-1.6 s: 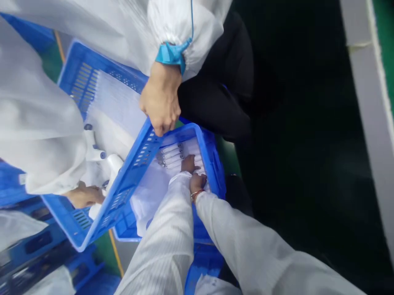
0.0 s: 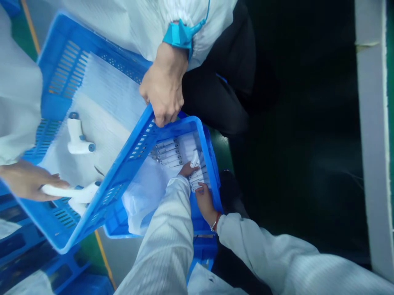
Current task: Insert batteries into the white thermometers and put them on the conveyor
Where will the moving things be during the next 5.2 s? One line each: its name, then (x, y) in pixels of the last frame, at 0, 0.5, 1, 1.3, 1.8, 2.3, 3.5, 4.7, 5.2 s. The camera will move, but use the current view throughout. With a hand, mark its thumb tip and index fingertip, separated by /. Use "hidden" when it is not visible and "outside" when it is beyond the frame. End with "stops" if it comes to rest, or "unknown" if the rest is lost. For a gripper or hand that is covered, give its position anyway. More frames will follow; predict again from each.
white thermometer: (195, 160) (193, 162) (174, 171) (165, 223) outside hidden hidden hidden hidden
white thermometer: hidden (197, 167) (181, 172) (184, 217) outside outside hidden hidden hidden
white thermometer: hidden hidden (185, 179) (197, 231) outside outside outside outside outside
white foam sheet: (145, 193) (145, 193) (145, 193) (145, 193) (145, 193) (145, 193) hidden (150, 206) (151, 194)
left hand: (198, 167)/(196, 166) (194, 174)/(192, 167) (182, 186)/(179, 179) (187, 252)/(178, 226) outside unknown
right hand: (197, 192)/(197, 185) (198, 201)/(195, 196) (195, 206)/(193, 201) (204, 249)/(206, 216) unknown

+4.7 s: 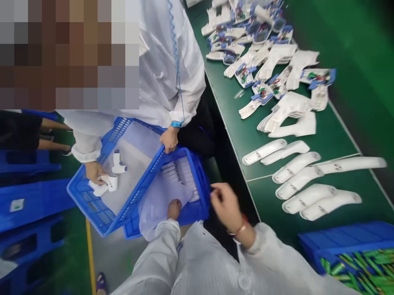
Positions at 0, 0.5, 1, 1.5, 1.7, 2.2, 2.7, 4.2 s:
white thermometer: hidden hidden hidden hidden hidden hidden (184, 188) outside

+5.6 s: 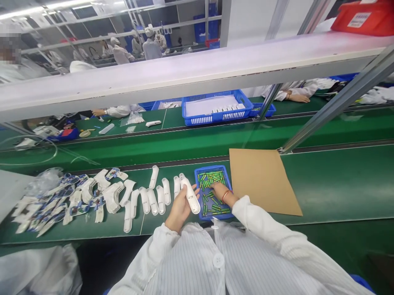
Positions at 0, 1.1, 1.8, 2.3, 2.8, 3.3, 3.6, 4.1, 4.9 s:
white thermometer: (190, 195) (199, 190) (193, 188) (187, 183) (192, 180) (196, 176) (200, 173) (189, 145) (215, 143)
green battery: hidden (208, 195) (201, 192) (197, 190) (199, 193) (200, 194) (203, 192) (208, 174) (215, 147)
green battery: hidden hidden hidden hidden (202, 188) (204, 192) (206, 191) (210, 173) (217, 147)
left hand: (188, 185)/(192, 183) (200, 176)/(202, 173) (197, 177)/(199, 177) (185, 176)/(188, 174) (190, 174)/(194, 173) (194, 175)/(198, 174) (198, 174)/(202, 175) (195, 150)/(194, 151) (158, 168)/(156, 169)
right hand: (211, 189)/(208, 189) (211, 195)/(209, 192) (203, 202)/(199, 195) (211, 200)/(211, 201) (212, 193)/(205, 190) (203, 199)/(206, 195) (204, 191)/(213, 189) (214, 184)/(220, 192) (209, 197)/(207, 199)

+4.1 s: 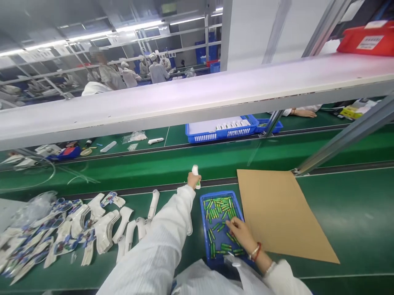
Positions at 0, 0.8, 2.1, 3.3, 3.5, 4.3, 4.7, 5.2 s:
white thermometer: (196, 176) (240, 159) stops
white thermometer: (153, 204) (153, 198) (197, 226) (191, 219) (194, 219) (205, 202) (189, 170) (194, 169)
green battery: (239, 203) (276, 166) stops
green battery: (241, 202) (278, 165) stops
green battery: hidden hidden (204, 238) (196, 230) (200, 232) (206, 210) (192, 175) (196, 174)
green battery: hidden hidden hidden (222, 216) (206, 226) (211, 208) (218, 184) (225, 162)
left hand: (200, 172)/(199, 174) (160, 195)/(157, 196) (195, 211)/(197, 205) (188, 207)/(190, 205) (191, 206)/(193, 204) (202, 191)/(210, 194) (191, 166)/(190, 167) (194, 168)/(191, 170)
right hand: (225, 221)/(233, 230) (219, 233)/(216, 235) (204, 239)/(205, 235) (218, 225)/(214, 221) (211, 239)/(206, 234) (216, 209)/(220, 216) (220, 230)/(228, 237) (222, 209)/(226, 215)

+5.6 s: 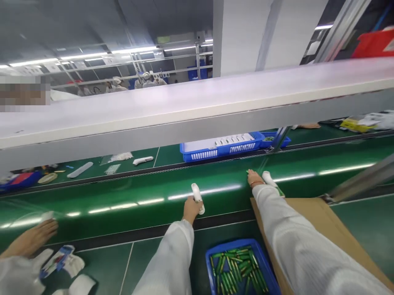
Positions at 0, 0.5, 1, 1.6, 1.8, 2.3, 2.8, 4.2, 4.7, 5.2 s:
white thermometer: (198, 198) (218, 199) hidden hidden hidden hidden (191, 214) hidden hidden hidden
green battery: (196, 218) (203, 233) (217, 270) hidden hidden hidden hidden hidden hidden hidden
green battery: (248, 172) (246, 178) (253, 218) hidden hidden hidden hidden hidden hidden hidden
left hand: (200, 201)/(195, 198) (212, 205)/(206, 201) (213, 233)/(208, 219) unknown
right hand: (242, 173)/(244, 170) (245, 181)/(245, 179) (258, 218)/(247, 210) unknown

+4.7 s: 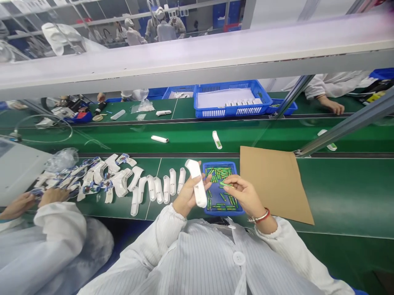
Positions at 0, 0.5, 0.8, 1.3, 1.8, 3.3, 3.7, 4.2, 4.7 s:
white thermometer: (197, 183) (206, 180) (204, 178) (194, 174) (194, 174) (176, 141) (174, 133) (180, 140) (180, 140)
green battery: (224, 184) (212, 189) (207, 187) (199, 183) (199, 184) (179, 147) (181, 146) stops
green battery: hidden hidden hidden hidden (212, 176) (181, 147) (183, 145) stops
left hand: (202, 175)/(202, 166) (204, 168)/(206, 166) (203, 168)/(204, 166) (189, 165)/(191, 165) (189, 165)/(191, 162) (180, 141)/(181, 142) (179, 140)/(175, 140) (184, 175)/(179, 164) (180, 170)/(185, 169)
right hand: (225, 187)/(225, 183) (212, 192)/(212, 191) (209, 194)/(204, 190) (221, 186)/(217, 186) (213, 178)/(216, 175) (217, 182)/(224, 188) (220, 197)/(218, 191) unknown

